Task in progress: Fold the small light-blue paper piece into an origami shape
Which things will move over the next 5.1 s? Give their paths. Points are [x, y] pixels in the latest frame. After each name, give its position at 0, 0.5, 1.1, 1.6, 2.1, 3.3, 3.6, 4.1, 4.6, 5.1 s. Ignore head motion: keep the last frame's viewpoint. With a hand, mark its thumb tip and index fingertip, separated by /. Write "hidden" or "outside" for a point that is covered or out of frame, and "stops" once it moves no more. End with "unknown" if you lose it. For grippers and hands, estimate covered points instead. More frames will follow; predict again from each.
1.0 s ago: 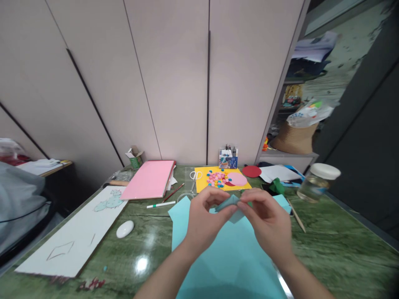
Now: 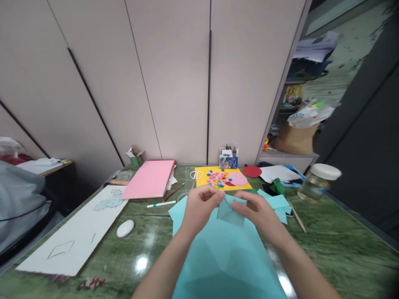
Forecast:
small folded light-blue origami piece: [231, 209] [231, 209] [232, 209] [234, 211] [233, 214] [233, 208] [233, 205] [236, 212] [236, 221] [234, 218]
left hand: [225, 192]/[220, 202] [224, 190]/[219, 202] [231, 201]/[226, 202] [231, 200]/[225, 207] [232, 202]/[227, 210] [228, 196]/[223, 203] [227, 194]/[220, 204] [230, 199]/[224, 209] [231, 207]/[227, 216] [228, 204]/[223, 213]
right hand: [230, 202]/[234, 210] [229, 202]/[234, 210] [230, 202]/[236, 211] [232, 204]/[238, 211] [233, 205]/[241, 213] [232, 201]/[240, 211] [231, 201]/[232, 207] [231, 203]/[238, 212] [232, 208]/[242, 220] [230, 212]/[234, 219]

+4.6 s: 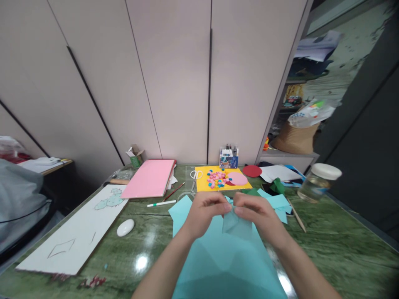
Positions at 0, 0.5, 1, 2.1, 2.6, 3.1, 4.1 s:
small folded light-blue origami piece: [237, 220] [236, 218] [234, 205] [236, 196] [237, 198] [231, 190] [227, 194]
left hand: [233, 206]/[228, 215] [230, 203]/[225, 213] [226, 195]/[223, 204] [236, 206]/[231, 213] [234, 205]/[232, 216] [230, 197]/[228, 202] [231, 198]/[230, 206]
right hand: [233, 207]/[243, 220] [231, 211]/[235, 219] [229, 212]/[228, 210] [234, 201]/[233, 203] [234, 200]/[234, 205] [241, 194]/[242, 190] [244, 205]/[236, 205]

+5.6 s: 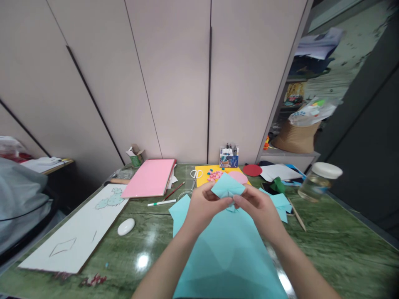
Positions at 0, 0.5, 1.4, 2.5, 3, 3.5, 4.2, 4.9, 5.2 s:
small folded light-blue origami piece: [228, 189] [234, 194] [237, 190] [235, 189] [240, 189] [240, 191] stops
left hand: [236, 200]/[231, 193] [238, 209]/[233, 188] [240, 205]/[235, 199] [237, 204]/[232, 197] [231, 196]/[227, 185] [232, 197]/[228, 186] [234, 199]/[232, 188] [234, 199]/[232, 190] [233, 197]/[229, 193]
right hand: [233, 196]/[236, 203] [233, 199]/[229, 197] [236, 195]/[235, 197] [235, 195]/[238, 204] [235, 194]/[236, 200] [237, 193]/[236, 195] stops

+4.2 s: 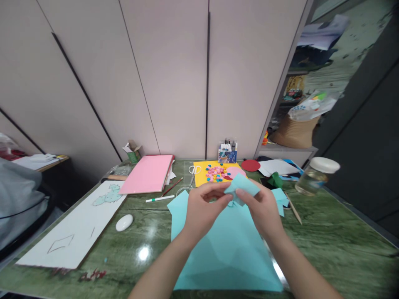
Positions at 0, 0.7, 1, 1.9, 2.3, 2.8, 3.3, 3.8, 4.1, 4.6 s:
right hand: [237, 191]/[235, 189] [235, 191]/[237, 192] [235, 191]/[235, 192] [232, 193]/[232, 197] [232, 195]/[232, 200] [231, 199]/[226, 196] [234, 194]/[236, 205] [233, 195]/[235, 203] [230, 194]/[231, 199] [237, 191]/[235, 193]

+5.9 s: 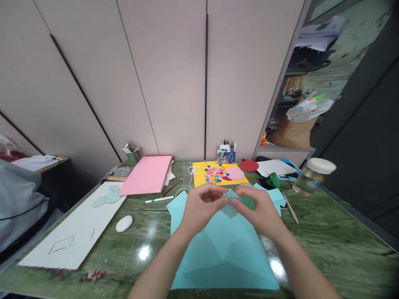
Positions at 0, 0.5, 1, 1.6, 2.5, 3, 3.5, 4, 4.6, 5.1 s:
small folded light-blue origami piece: [230, 203] [225, 202] [238, 214] stops
light-blue paper square: [177, 204] [177, 204] [182, 212] [185, 214] [225, 255] [224, 270] [216, 272] [221, 231] [221, 230] [228, 228]
left hand: [229, 200]/[227, 193] [215, 196]/[215, 189] [185, 219]/[175, 204] [176, 211]/[175, 205] [214, 244]/[215, 231] [214, 243]/[216, 230] [216, 236]/[214, 232] [220, 241]/[214, 227] [221, 244]/[215, 231] [218, 241]/[212, 231]
right hand: [231, 198]/[240, 206] [228, 200]/[233, 208] [248, 208]/[249, 203] [253, 215]/[253, 210] [234, 242]/[231, 236] [234, 259]/[225, 252] [220, 255]/[219, 242] [225, 226]/[224, 231] [229, 222]/[225, 217] [244, 214]/[240, 209]

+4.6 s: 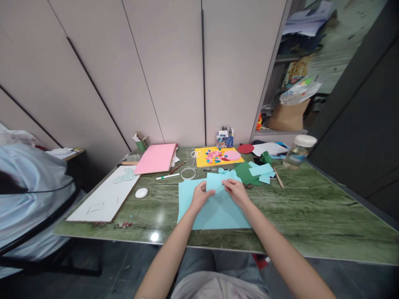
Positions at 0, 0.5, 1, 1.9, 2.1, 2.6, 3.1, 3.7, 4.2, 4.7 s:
light-blue paper square: [216, 183] [222, 181] [223, 181] [225, 179] [229, 175] [216, 186] [217, 187] [217, 189] [216, 187] [214, 192]
left hand: [217, 191]/[213, 186] [215, 190]/[210, 186] [215, 191]/[212, 187] [214, 190]/[212, 187] [211, 187]/[210, 184] [220, 194]/[216, 191] [220, 195]/[216, 189] [217, 192]/[218, 189] [216, 194]/[214, 191] [209, 184]/[212, 186]
right hand: [223, 181]/[221, 179] [235, 175]/[233, 173] [233, 175]/[230, 175] [239, 173]/[237, 171] [241, 173]/[238, 171] [221, 183]/[218, 183] [228, 179]/[225, 177] [230, 177]/[227, 176] [223, 183]/[222, 180] [222, 190]/[222, 185]

